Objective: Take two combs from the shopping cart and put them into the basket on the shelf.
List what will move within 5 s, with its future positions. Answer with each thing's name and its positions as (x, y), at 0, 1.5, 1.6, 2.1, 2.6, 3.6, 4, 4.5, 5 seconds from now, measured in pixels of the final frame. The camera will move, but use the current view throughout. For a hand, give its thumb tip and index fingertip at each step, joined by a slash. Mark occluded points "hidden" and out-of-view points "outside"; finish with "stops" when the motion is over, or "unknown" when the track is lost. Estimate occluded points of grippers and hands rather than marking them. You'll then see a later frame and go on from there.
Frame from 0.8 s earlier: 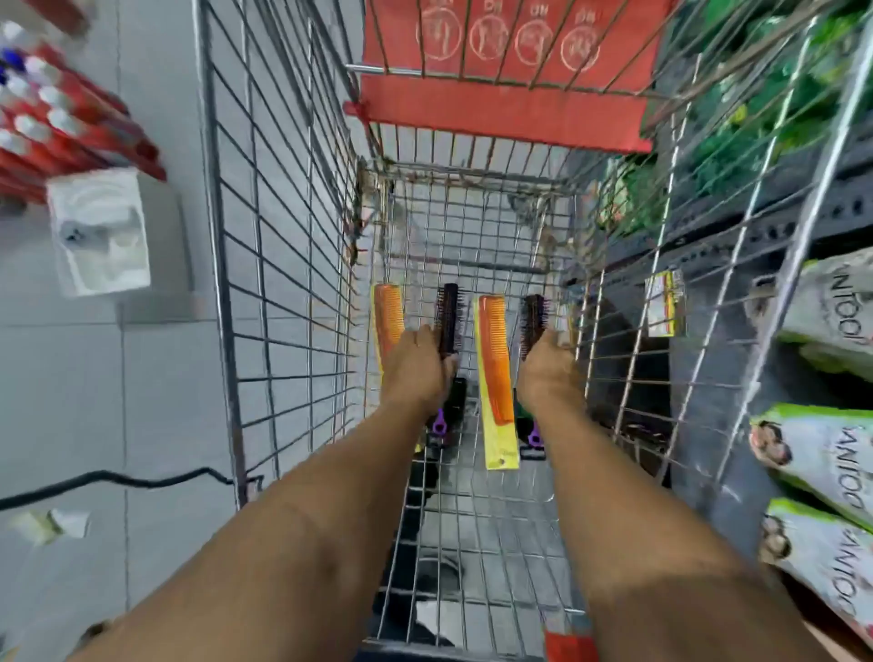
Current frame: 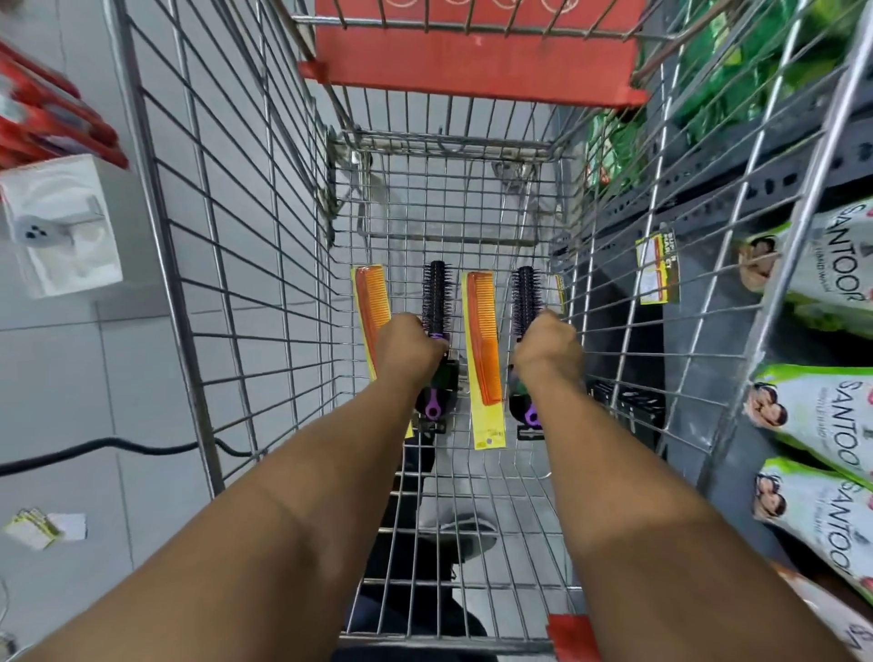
black and purple round hairbrush: (435, 344) outside hidden hidden hidden outside outside outside outside
black and purple round hairbrush: (528, 348) hidden hidden hidden hidden outside outside outside outside
left hand: (447, 340)/(430, 345) outside unknown

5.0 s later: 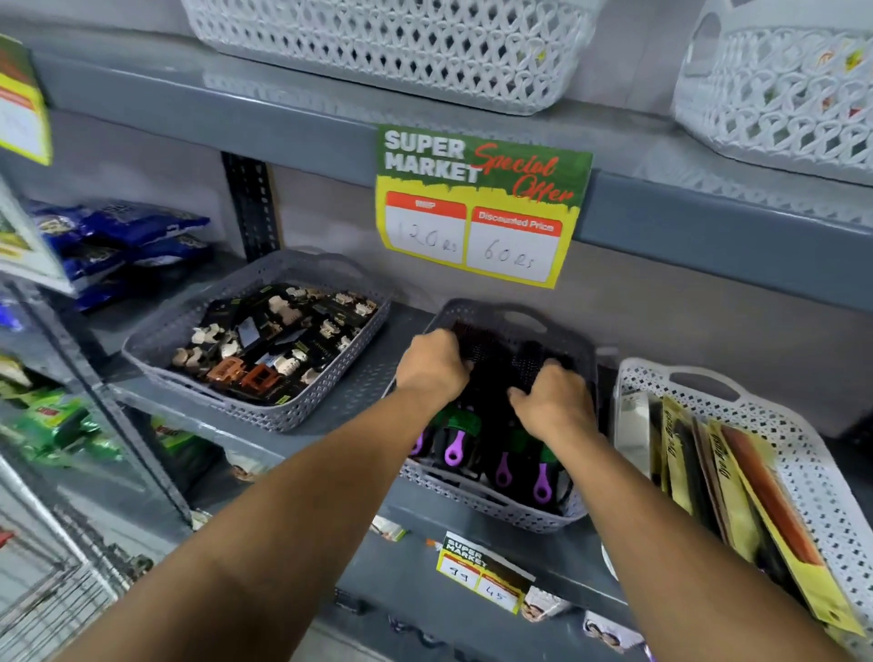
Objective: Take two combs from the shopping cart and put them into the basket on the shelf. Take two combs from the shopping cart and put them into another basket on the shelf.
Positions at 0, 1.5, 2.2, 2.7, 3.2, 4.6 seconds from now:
orange comb on yellow card: outside outside outside outside outside (473, 513)
orange comb on yellow card: outside outside outside outside outside (547, 495)
left hand: (469, 366)/(451, 368) outside outside outside outside (479, 469)/(485, 456)
right hand: (512, 386)/(543, 380) outside/(9, 651) outside outside outside (557, 449)/(557, 427)

